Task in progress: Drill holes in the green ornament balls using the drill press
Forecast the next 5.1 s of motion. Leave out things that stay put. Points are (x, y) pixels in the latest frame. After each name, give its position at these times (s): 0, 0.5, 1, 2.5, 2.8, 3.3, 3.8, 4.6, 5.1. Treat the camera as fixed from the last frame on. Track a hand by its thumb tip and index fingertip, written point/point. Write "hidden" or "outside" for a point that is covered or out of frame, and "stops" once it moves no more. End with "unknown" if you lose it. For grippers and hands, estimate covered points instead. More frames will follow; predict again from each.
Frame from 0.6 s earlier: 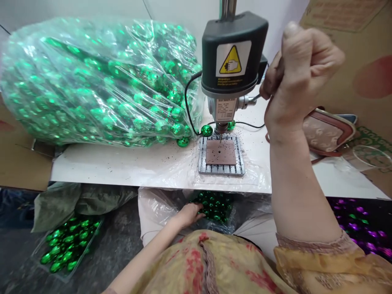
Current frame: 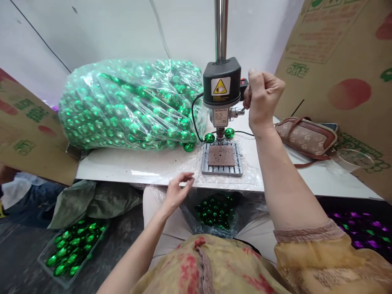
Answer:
drill press feed lever: (243, 109) (242, 108) (242, 105) (238, 107) (239, 109) (241, 112) (238, 106) (236, 101) (240, 97)
green ornament ball: (189, 146) (191, 146) (209, 151) (220, 150) (220, 150) (220, 150) (220, 149) hidden hidden
left hand: (193, 179)/(194, 175) (195, 147)/(192, 141) (207, 146)/(205, 143) (224, 157)/(219, 146) (224, 156)/(219, 146) (225, 156)/(219, 146) (225, 155)/(220, 145) (206, 146)/(212, 140) (214, 139)/(214, 136)
right hand: (255, 64)/(252, 96) (250, 64)/(250, 98) (255, 61)/(250, 97) (245, 100)/(254, 125) (244, 107)/(254, 129) (243, 120)/(254, 135) (247, 101)/(254, 121) (246, 68)/(252, 97) (245, 65)/(250, 95)

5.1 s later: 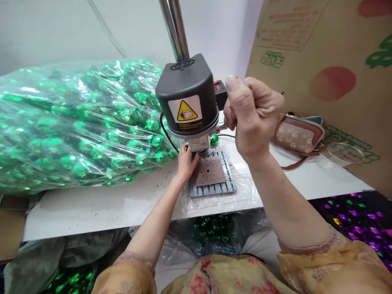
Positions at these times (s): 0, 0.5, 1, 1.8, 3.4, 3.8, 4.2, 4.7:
drill press feed lever: (224, 126) (225, 125) (224, 124) (223, 131) (219, 133) (222, 132) (224, 129) (225, 129)
green ornament ball: (187, 147) (200, 165) (208, 167) (208, 167) (224, 221) hidden hidden hidden
green ornament ball: (214, 140) (214, 140) (214, 140) (214, 140) (214, 140) (209, 158) (206, 170) (202, 183)
left hand: (198, 153)/(197, 149) (200, 164)/(197, 156) (212, 172)/(204, 160) (213, 174)/(205, 162) (226, 231)/(233, 226) unknown
right hand: (224, 76)/(236, 118) (225, 74)/(238, 116) (223, 80)/(238, 118) (231, 135)/(251, 154) (226, 101)/(245, 132) (223, 99)/(240, 133) stops

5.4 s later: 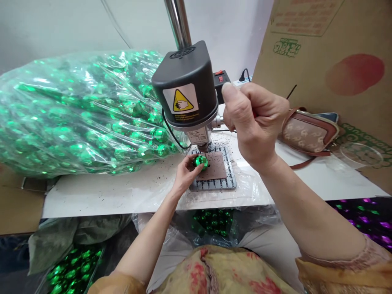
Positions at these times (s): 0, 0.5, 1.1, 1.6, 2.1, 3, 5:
left hand: (204, 164)/(199, 156) (214, 166)/(206, 156) (216, 167)/(206, 156) (216, 167)/(206, 156) (216, 167)/(207, 156) (185, 162)/(190, 157) unknown
right hand: (225, 86)/(241, 127) (223, 88)/(245, 126) (229, 121)/(246, 149) (228, 139)/(251, 158) (218, 135)/(240, 149) (228, 92)/(242, 129) (228, 101)/(247, 135)

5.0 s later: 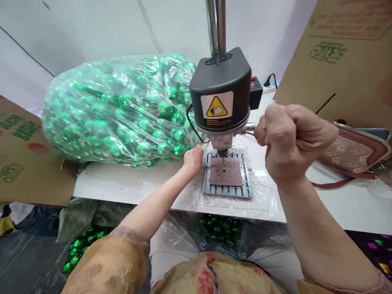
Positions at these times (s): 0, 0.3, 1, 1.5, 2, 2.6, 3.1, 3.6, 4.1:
green ornament ball: hidden hidden hidden (203, 148) (210, 159) (221, 164) (225, 166) stops
right hand: (269, 109)/(282, 145) (270, 110)/(279, 146) (267, 111)/(275, 148) (268, 112)/(278, 148) (269, 110)/(278, 147) (270, 110)/(279, 146) (269, 116)/(284, 150) (266, 136)/(281, 162) (261, 148)/(280, 170)

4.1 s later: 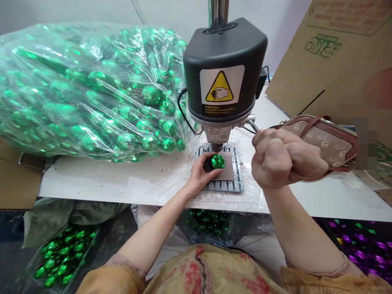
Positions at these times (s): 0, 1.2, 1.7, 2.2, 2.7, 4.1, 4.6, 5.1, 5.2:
drill press feed lever: (254, 127) (253, 119) (252, 120) (252, 121) (253, 120) (256, 119) stops
green ornament ball: hidden hidden hidden hidden hidden (199, 159) (209, 156) (215, 160) (217, 162)
left hand: (223, 169)/(216, 155) (196, 166)/(204, 164) (184, 131)/(188, 128) (184, 142)/(188, 139) (185, 129)/(189, 132) (201, 163)/(195, 151) (211, 159)/(208, 148) (221, 166)/(215, 153) (223, 168)/(216, 154)
right hand: (265, 144)/(281, 167) (292, 70)/(289, 122) (286, 76)/(287, 124) (283, 90)/(285, 132) (284, 92)/(285, 132) (289, 85)/(285, 131) (292, 81)/(289, 132) (294, 82)/(288, 129) (293, 80)/(290, 127)

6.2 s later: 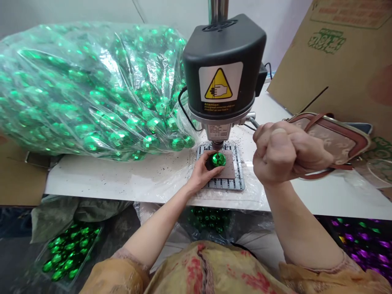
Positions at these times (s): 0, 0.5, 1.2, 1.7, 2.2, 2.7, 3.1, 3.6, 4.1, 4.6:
drill press feed lever: (254, 123) (254, 127) (254, 116) (254, 116) (256, 117) stops
green ornament ball: (219, 159) (218, 159) (219, 218) hidden hidden hidden hidden hidden hidden hidden
green ornament ball: (189, 141) (189, 141) (189, 141) (188, 138) (186, 136) (185, 134) (193, 133) (205, 155) (213, 154) (220, 155)
left hand: (225, 166)/(218, 152) (224, 166)/(217, 153) (227, 239)/(226, 219) (189, 145)/(197, 135) (187, 143)/(189, 139) (185, 145)/(191, 138) (194, 145)/(196, 135) (200, 151)/(199, 143) (210, 155)/(205, 144) (218, 165)/(212, 149)
right hand: (272, 135)/(285, 161) (256, 148)/(273, 169) (296, 59)/(290, 119) (291, 69)/(292, 122) (288, 72)/(288, 122) (292, 75)/(289, 125) (294, 75)/(291, 124) (297, 74)/(296, 127) stops

